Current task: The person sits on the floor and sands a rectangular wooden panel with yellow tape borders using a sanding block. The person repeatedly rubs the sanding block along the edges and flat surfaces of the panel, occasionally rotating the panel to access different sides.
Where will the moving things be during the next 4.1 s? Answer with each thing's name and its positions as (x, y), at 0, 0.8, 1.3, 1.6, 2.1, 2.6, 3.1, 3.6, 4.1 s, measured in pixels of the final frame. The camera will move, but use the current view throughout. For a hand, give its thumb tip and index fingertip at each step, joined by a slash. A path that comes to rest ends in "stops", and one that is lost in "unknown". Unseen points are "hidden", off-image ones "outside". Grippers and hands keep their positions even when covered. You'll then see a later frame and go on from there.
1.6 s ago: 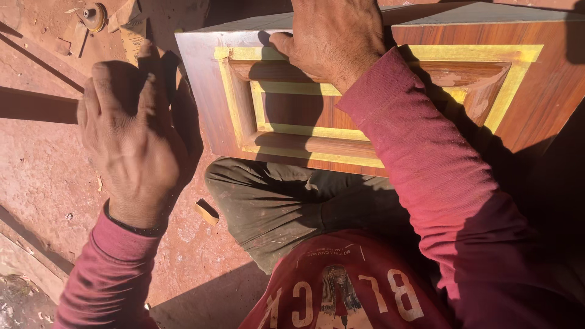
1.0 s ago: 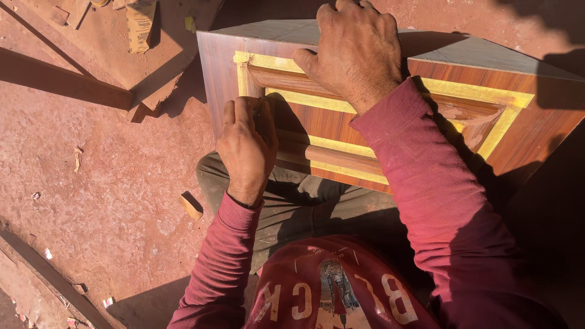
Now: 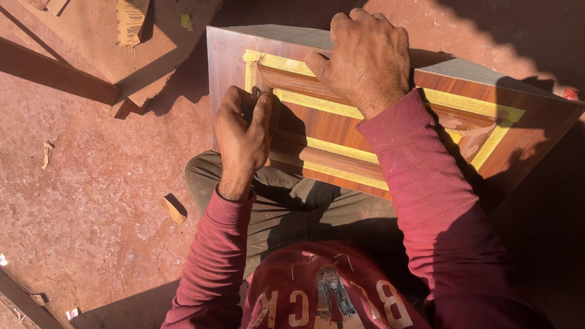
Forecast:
left hand: (263, 87)/(255, 99) (246, 121)/(269, 95) (257, 97)/(278, 82) (253, 98)/(273, 86) (252, 93)/(267, 79) (247, 88)/(276, 77) (241, 87)/(271, 82) (242, 90)/(277, 89) (246, 71)/(266, 57)
right hand: (317, 52)/(350, 43) (316, 53)/(348, 41) (325, 53)/(354, 38) (326, 51)/(354, 38) (326, 55)/(354, 32) (321, 58)/(359, 43) (328, 59)/(357, 40) stops

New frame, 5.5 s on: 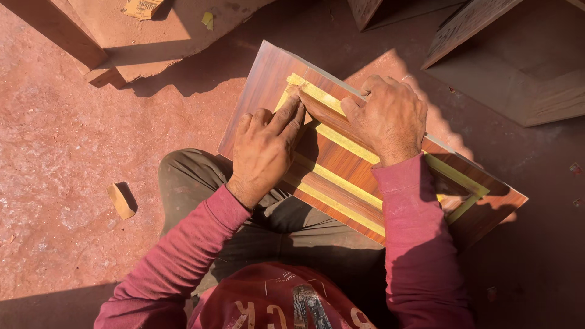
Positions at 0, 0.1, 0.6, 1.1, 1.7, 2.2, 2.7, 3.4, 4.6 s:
wooden drawer panel with yellow tape borders: (352, 164) (353, 155) (349, 158) (354, 155) (362, 157) (363, 161) (359, 158) (367, 164) (339, 144)
folded brown sandpaper piece: (300, 108) (305, 96) (307, 101) (298, 111) hidden hidden hidden hidden (266, 92)
left hand: (289, 127)/(300, 99) (291, 128)/(299, 99) (291, 122)/(300, 92) (298, 125)/(296, 106) (276, 133)/(294, 118) (266, 121)/(289, 107) (266, 122)/(294, 116) (272, 141)/(288, 131) (258, 88)/(286, 62)
right hand: (351, 97)/(369, 88) (351, 95)/(370, 84) (346, 98)/(365, 85) (349, 87)/(368, 82) (344, 90)/(367, 87) (344, 94)/(370, 89) (343, 94)/(368, 89) (348, 99)/(370, 89) (349, 77)/(351, 66)

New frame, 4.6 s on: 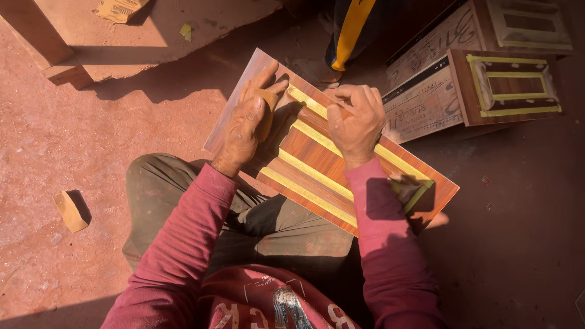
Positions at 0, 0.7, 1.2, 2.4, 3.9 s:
wooden drawer panel with yellow tape borders: (324, 160) (327, 170) (323, 166) (311, 156) (331, 178)
folded brown sandpaper piece: (265, 110) (394, 152) (338, 138) (265, 100) (401, 182)
left hand: (261, 105)/(283, 88) (272, 102)/(249, 58) (270, 103)/(244, 59) (261, 97)/(238, 55) (255, 96)/(249, 58)
right hand: (334, 106)/(337, 98) (393, 157)/(385, 145) (344, 137)/(330, 128) (286, 119)/(278, 97) (393, 179)/(392, 166)

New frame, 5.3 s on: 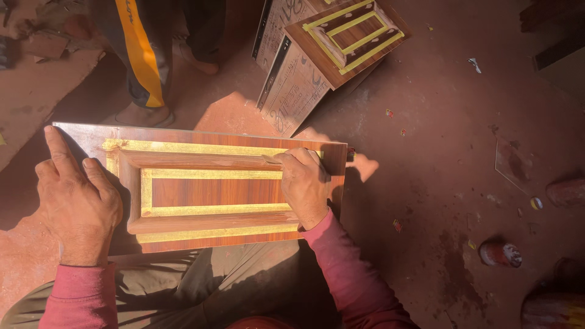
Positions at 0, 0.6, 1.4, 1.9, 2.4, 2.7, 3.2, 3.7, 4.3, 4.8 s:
wooden drawer panel with yellow tape borders: (219, 192) (223, 194) (225, 194) (228, 191) (213, 184) (212, 179) (199, 164) (188, 165) (177, 167) (181, 167)
folded brown sandpaper piece: (272, 160) (276, 161) (278, 156) (114, 158) (304, 142) (295, 165) (206, 155) (121, 155) (114, 149) (186, 139)
left hand: (97, 167)/(56, 144) (99, 169)/(57, 146) (99, 172)/(54, 144) (101, 169)/(56, 142) (82, 164)/(27, 136) (86, 153)/(33, 130) (93, 164)/(34, 147) (87, 173)/(25, 158) stops
right hand: (302, 162)/(293, 158) (302, 159)/(293, 154) (303, 157)/(292, 150) (145, 162)/(145, 162) (312, 146)/(303, 141) (297, 164)/(285, 146) (221, 169)/(190, 147) (174, 175)/(122, 145) (154, 172)/(117, 137) (209, 162)/(181, 129)

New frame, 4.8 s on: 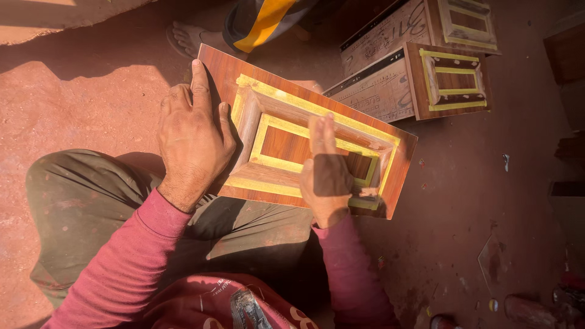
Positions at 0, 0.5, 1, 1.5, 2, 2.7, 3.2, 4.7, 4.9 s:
wooden drawer panel with yellow tape borders: (313, 154) (307, 159) (305, 160) (304, 154) (303, 159) (314, 152) (314, 152) (321, 124) (318, 121)
folded brown sandpaper piece: (316, 126) (346, 145) (347, 143) (371, 149) (376, 146) (345, 137) (279, 109) (338, 122) (315, 143)
left hand: (228, 108)/(198, 60) (224, 114)/(197, 67) (239, 113)/(217, 69) (232, 116)/(214, 69) (232, 118)/(215, 71) (232, 108)/(203, 58) (225, 107)/(193, 60) (259, 101)/(225, 56) (312, 166)/(299, 114)
right hand: (320, 156)/(321, 116) (328, 160)/(338, 122) (354, 180)/(378, 138) (369, 180)/(394, 145) (377, 172)/(405, 137) (345, 166)/(345, 126) (297, 145)/(269, 100) (340, 137)/(344, 131) (314, 139)/(316, 142)

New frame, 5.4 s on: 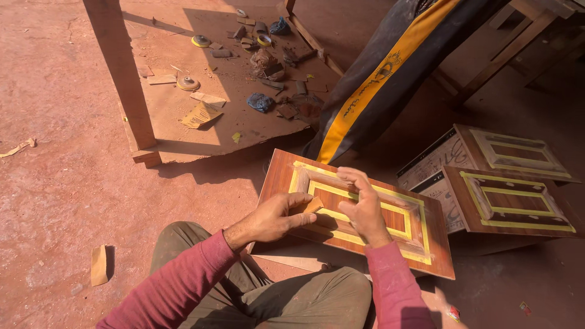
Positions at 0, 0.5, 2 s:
wooden drawer panel with yellow tape borders: (358, 210) (356, 221) (357, 233)
folded brown sandpaper piece: (311, 207) (285, 194) hidden
left hand: (315, 219)/(321, 206) (280, 201)/(286, 190) (316, 194)/(310, 193)
right hand: (347, 204)/(345, 184) (373, 196)/(379, 193) (373, 203)/(382, 200)

